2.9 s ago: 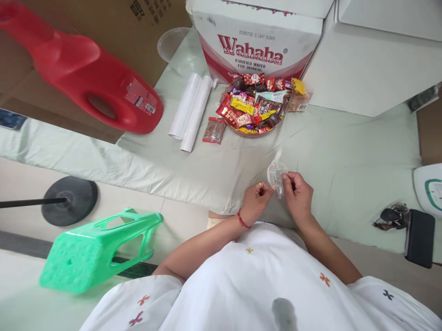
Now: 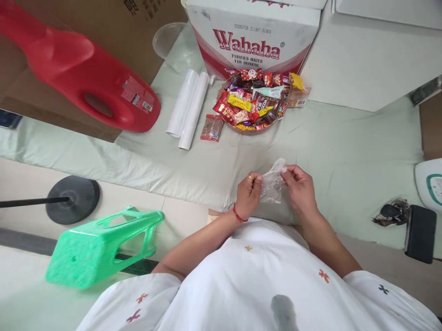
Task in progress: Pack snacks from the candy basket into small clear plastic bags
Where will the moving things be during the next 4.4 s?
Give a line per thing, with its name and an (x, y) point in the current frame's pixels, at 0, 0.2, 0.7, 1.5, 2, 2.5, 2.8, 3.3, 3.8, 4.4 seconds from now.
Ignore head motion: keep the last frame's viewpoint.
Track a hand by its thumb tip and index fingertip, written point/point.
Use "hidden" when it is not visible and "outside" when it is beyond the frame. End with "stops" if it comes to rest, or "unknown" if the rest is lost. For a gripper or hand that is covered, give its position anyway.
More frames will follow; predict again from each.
clear plastic wrap piece: (273, 182) (272, 183) (270, 183) (280, 180) (261, 179) (256, 173) (259, 181) (261, 172) (259, 171) (265, 172)
left hand: (262, 175)/(262, 186) (266, 176)/(260, 178) (258, 166)/(258, 178) (263, 172)/(265, 181) (254, 167)/(257, 175) (251, 168)/(256, 174) (250, 168)/(254, 175) (238, 155)/(243, 165) (231, 154)/(232, 158) (241, 153)/(241, 161)
right hand: (280, 169)/(280, 174) (279, 171)/(278, 177) (284, 176)/(278, 180) (296, 161)/(297, 159) (271, 178)/(269, 179) (258, 184)/(260, 180) (264, 176)/(265, 180) (278, 173)/(274, 173) (280, 172)/(275, 168) (294, 151)/(288, 159)

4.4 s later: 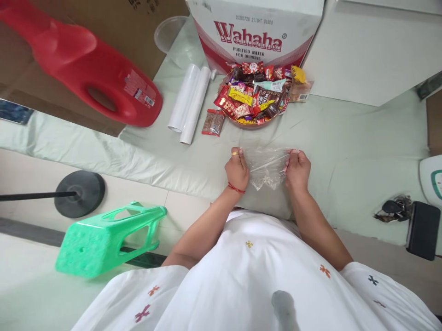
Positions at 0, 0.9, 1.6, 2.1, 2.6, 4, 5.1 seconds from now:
clear plastic wrap piece: (266, 166) (268, 167) (270, 172) (271, 168) (271, 156) (270, 169) (263, 161)
red-edged brown snack packet: (213, 122) (213, 122) (213, 122) (213, 122) (207, 123) (268, 167) (268, 167)
left hand: (242, 147)/(241, 155) (259, 183)/(258, 165) (258, 196)/(252, 164) (259, 198)/(251, 163) (259, 196)/(250, 166) (247, 200)/(250, 181) (242, 169)/(238, 179)
right hand: (295, 146)/(289, 154) (297, 149)/(297, 156) (299, 173)/(300, 173) (279, 136)/(280, 137) (206, 134)/(208, 115) (291, 190)/(285, 191) (283, 158)/(286, 164)

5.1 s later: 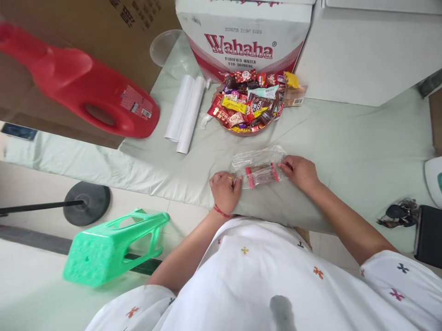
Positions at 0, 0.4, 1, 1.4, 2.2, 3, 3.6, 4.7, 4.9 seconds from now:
clear plastic wrap piece: (260, 167) (253, 168) (261, 178) (261, 181) (279, 184) (255, 183) (264, 184) (274, 191) (304, 196)
red-edged brown snack packet: (262, 175) (260, 175) (258, 179) (261, 181) (271, 184) (259, 183) (264, 185) (274, 192) (304, 197)
left hand: (239, 177)/(235, 186) (238, 174)/(235, 178) (240, 175)/(240, 165) (237, 194)/(251, 188) (265, 194)/(277, 185) (240, 182)/(237, 177) (259, 188)/(264, 183) (268, 180)/(271, 183) (272, 189)/(269, 193)
right hand: (280, 164)/(284, 170) (259, 156)/(259, 143) (259, 187)/(249, 184) (278, 189)/(272, 180) (288, 179)/(289, 181) (260, 197)/(258, 177) (264, 197)/(264, 172) (280, 194)/(279, 194) (311, 200)/(313, 201)

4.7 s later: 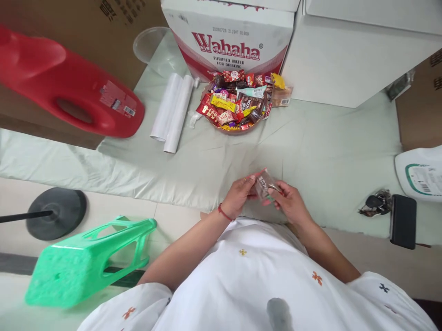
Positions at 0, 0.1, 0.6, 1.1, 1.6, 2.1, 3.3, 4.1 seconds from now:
clear plastic wrap piece: (264, 187) (293, 190) hidden hidden hidden hidden hidden hidden
red-edged brown snack packet: (264, 187) (293, 190) hidden hidden hidden hidden hidden hidden
clear plastic wrap piece: (194, 119) (194, 119) (194, 119) (196, 115) (234, 173) (257, 170) (244, 173) (251, 177)
left hand: (259, 175)/(262, 179) (262, 184)/(260, 190) (234, 180)/(233, 181) (198, 122)/(196, 123) (235, 176)/(234, 178) (229, 180)/(229, 183) (253, 178)/(249, 184) (257, 188)/(252, 193)
right hand: (270, 189)/(270, 190) (300, 193)/(302, 194) unknown

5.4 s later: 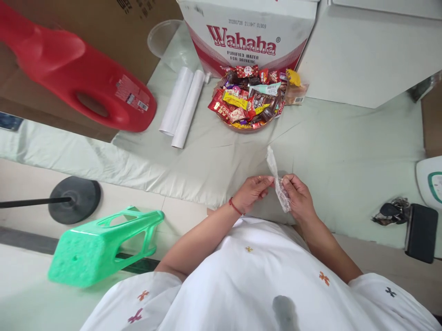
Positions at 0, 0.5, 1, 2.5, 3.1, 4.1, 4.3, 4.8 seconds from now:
clear plastic wrap piece: (277, 180) (279, 181) (272, 180) (284, 184) (289, 185) (288, 181) (284, 179) (278, 186)
left hand: (276, 178)/(273, 184) (274, 176)/(273, 184) (277, 184)/(267, 185) (276, 183)/(268, 193) (278, 177)/(277, 189) (270, 172)/(268, 178) (263, 166)/(262, 171) (247, 160)/(249, 170)
right hand: (284, 178)/(283, 185) (287, 179)/(285, 186) (280, 181)/(279, 181) (300, 168)/(297, 175) (304, 169)/(301, 176) (307, 170)/(304, 177) stops

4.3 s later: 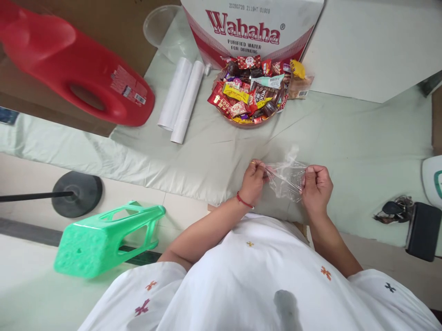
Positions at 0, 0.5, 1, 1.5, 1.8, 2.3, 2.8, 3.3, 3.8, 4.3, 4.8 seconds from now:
clear plastic wrap piece: (286, 177) (280, 183) (287, 193) (278, 183) (275, 182) (271, 188) (266, 187) (257, 179) (258, 179) (243, 179) (262, 180)
left hand: (264, 162)/(263, 168) (248, 156)/(250, 166) (293, 169)/(281, 179) (263, 152)/(256, 167) (247, 146)/(248, 163) (238, 157)/(244, 172) (259, 167)/(254, 169) (237, 161)/(233, 148) (246, 179)/(241, 170) (211, 182)/(208, 182) (253, 181)/(257, 179)
right hand: (310, 167)/(307, 174) (310, 167)/(309, 175) (314, 171)/(311, 176) (310, 175)/(307, 180) (308, 178)/(304, 184) (288, 157)/(285, 165) (289, 152)/(287, 161) (274, 152)/(274, 146) (257, 139)/(255, 143) (255, 142)/(256, 145) (260, 145)/(261, 149)

